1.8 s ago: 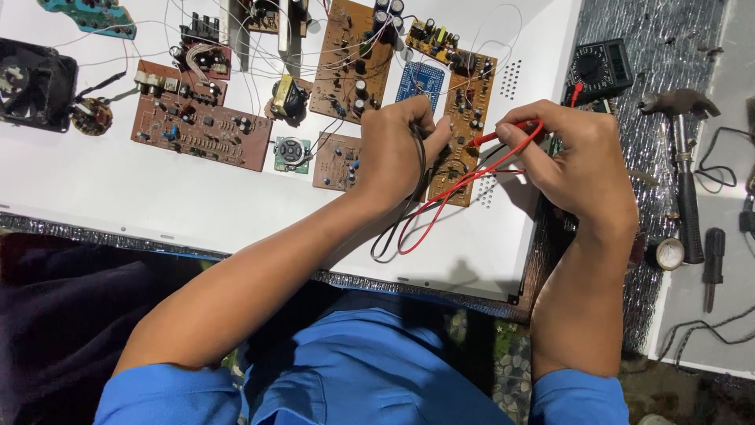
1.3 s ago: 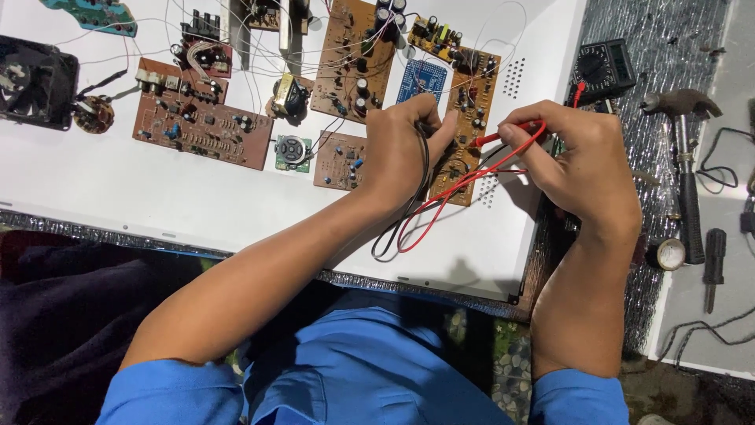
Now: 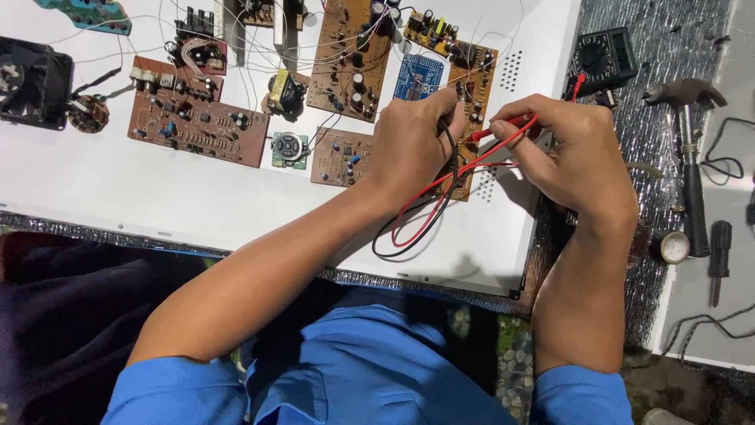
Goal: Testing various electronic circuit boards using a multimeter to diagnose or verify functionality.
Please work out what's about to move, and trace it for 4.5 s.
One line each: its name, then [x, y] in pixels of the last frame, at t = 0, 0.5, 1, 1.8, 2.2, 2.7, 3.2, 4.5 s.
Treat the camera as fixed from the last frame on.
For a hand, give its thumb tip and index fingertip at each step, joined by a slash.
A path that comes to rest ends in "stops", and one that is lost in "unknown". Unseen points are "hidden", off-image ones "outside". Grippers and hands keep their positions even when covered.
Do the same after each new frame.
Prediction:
red multimeter probe with lead: [498, 128] [501, 116] [496, 114] [494, 116] [496, 115] [499, 116] [503, 158] [475, 164]
black multimeter probe with lead: [445, 124] [431, 110] [432, 113] [430, 113] [431, 116] [428, 115] [415, 162] [403, 173]
left hand: [460, 105]/[445, 127] [449, 84]/[428, 118] [458, 91]/[435, 120] [454, 92]/[430, 124] [453, 91]/[429, 122] [455, 91]/[431, 123] [453, 141]/[419, 179] [428, 150]/[416, 176]
right hand: [500, 124]/[499, 124] [501, 112]/[501, 107] [495, 110]/[495, 107] [493, 111]/[494, 109] [497, 110]/[496, 107] [502, 110]/[501, 107] [511, 150]/[507, 146] [471, 169]/[464, 159]

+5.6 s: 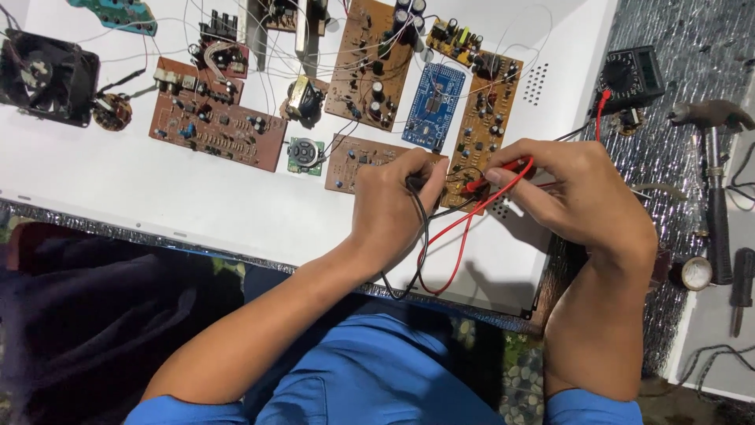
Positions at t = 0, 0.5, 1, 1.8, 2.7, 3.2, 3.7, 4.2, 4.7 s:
red multimeter probe with lead: [494, 176] [502, 170] [500, 165] stops
black multimeter probe with lead: [418, 183] [418, 178] [444, 176] [441, 173] [440, 170] stops
left hand: [447, 163]/[438, 184] [449, 155]/[426, 189] [467, 160]/[457, 179] [464, 151]/[446, 174] [463, 148]/[447, 173] [461, 149]/[443, 174] stops
right hand: [494, 177]/[488, 166] [501, 171]/[497, 162] [501, 168]/[499, 157] [503, 167]/[500, 158] [506, 165]/[506, 160] [498, 166]/[498, 157] stops

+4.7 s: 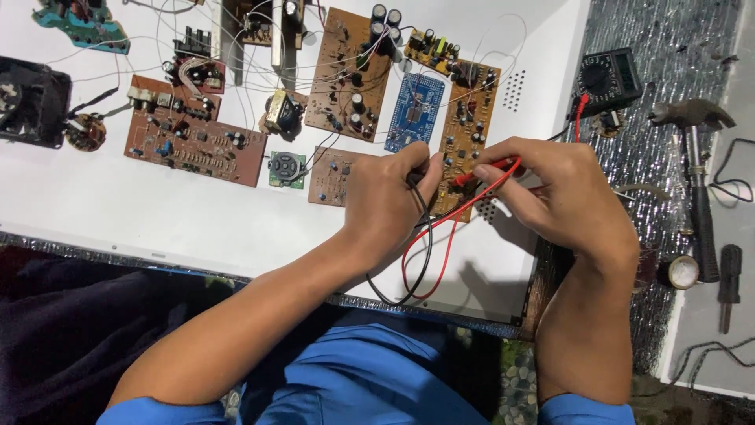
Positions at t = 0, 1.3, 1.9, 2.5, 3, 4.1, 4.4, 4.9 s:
left hand: [441, 154]/[422, 185] [438, 151]/[418, 184] [449, 151]/[426, 184] [447, 140]/[428, 169] [449, 146]/[430, 177] [446, 141]/[423, 170] stops

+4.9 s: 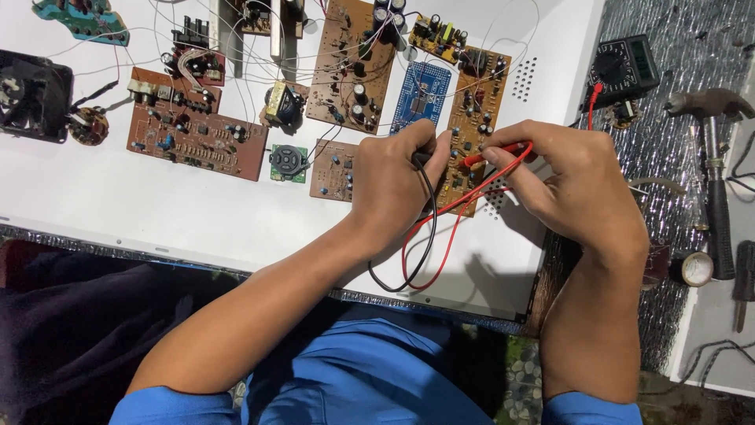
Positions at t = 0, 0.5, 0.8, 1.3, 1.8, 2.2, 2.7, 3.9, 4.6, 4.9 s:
red multimeter probe with lead: [491, 155] [494, 151] [493, 151] [494, 150] [493, 150] [494, 150] [498, 132] stops
black multimeter probe with lead: [422, 158] [428, 165] [428, 162] [429, 162] [428, 161] [426, 162] [420, 151] [418, 126] stops
left hand: [449, 134]/[427, 164] [458, 138]/[431, 171] [454, 136]/[431, 167] [451, 136]/[429, 167] [453, 135]/[433, 164] [451, 135]/[427, 168] [451, 123]/[433, 155] [447, 103]/[420, 136] [445, 103]/[417, 135] [444, 103]/[413, 133]
right hand: [492, 154]/[491, 147] [491, 152]/[491, 143] [493, 151]/[493, 142] [493, 151]/[492, 141] [493, 148]/[493, 139] [492, 150]/[494, 139] [502, 127]/[503, 123] [500, 133]/[503, 125] stops

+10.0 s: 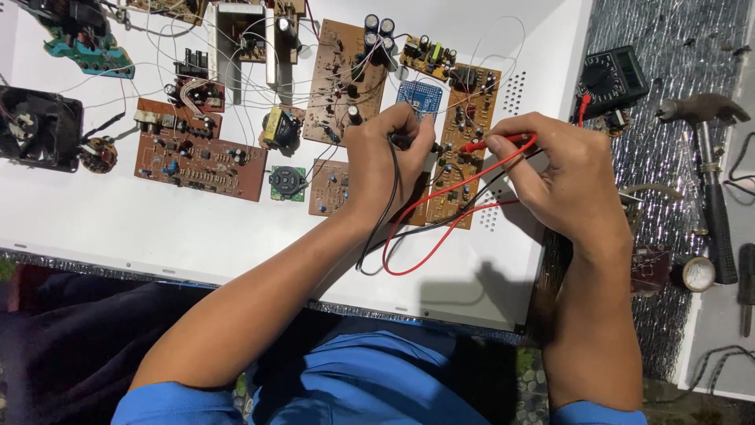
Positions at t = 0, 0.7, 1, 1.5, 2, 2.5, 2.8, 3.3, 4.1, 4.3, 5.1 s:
black multimeter probe with lead: [409, 143] [410, 135] [413, 135] [412, 134] [411, 123] [416, 108] [417, 118] [418, 117] [416, 119] [417, 119] [420, 114]
left hand: [429, 115]/[402, 149] [429, 105]/[404, 143] [432, 105]/[406, 145] [432, 106]/[404, 144] [434, 96]/[406, 134] [433, 81]/[414, 116] [427, 95]/[406, 125] [429, 92]/[419, 124] [426, 95]/[417, 123] [426, 94]/[418, 125] [432, 90]/[410, 122]
right hand: [493, 141]/[496, 133] [493, 137]/[498, 126] [492, 139]/[493, 127] [494, 136]/[495, 123] [493, 129]/[496, 124] [491, 132]/[495, 125] stops

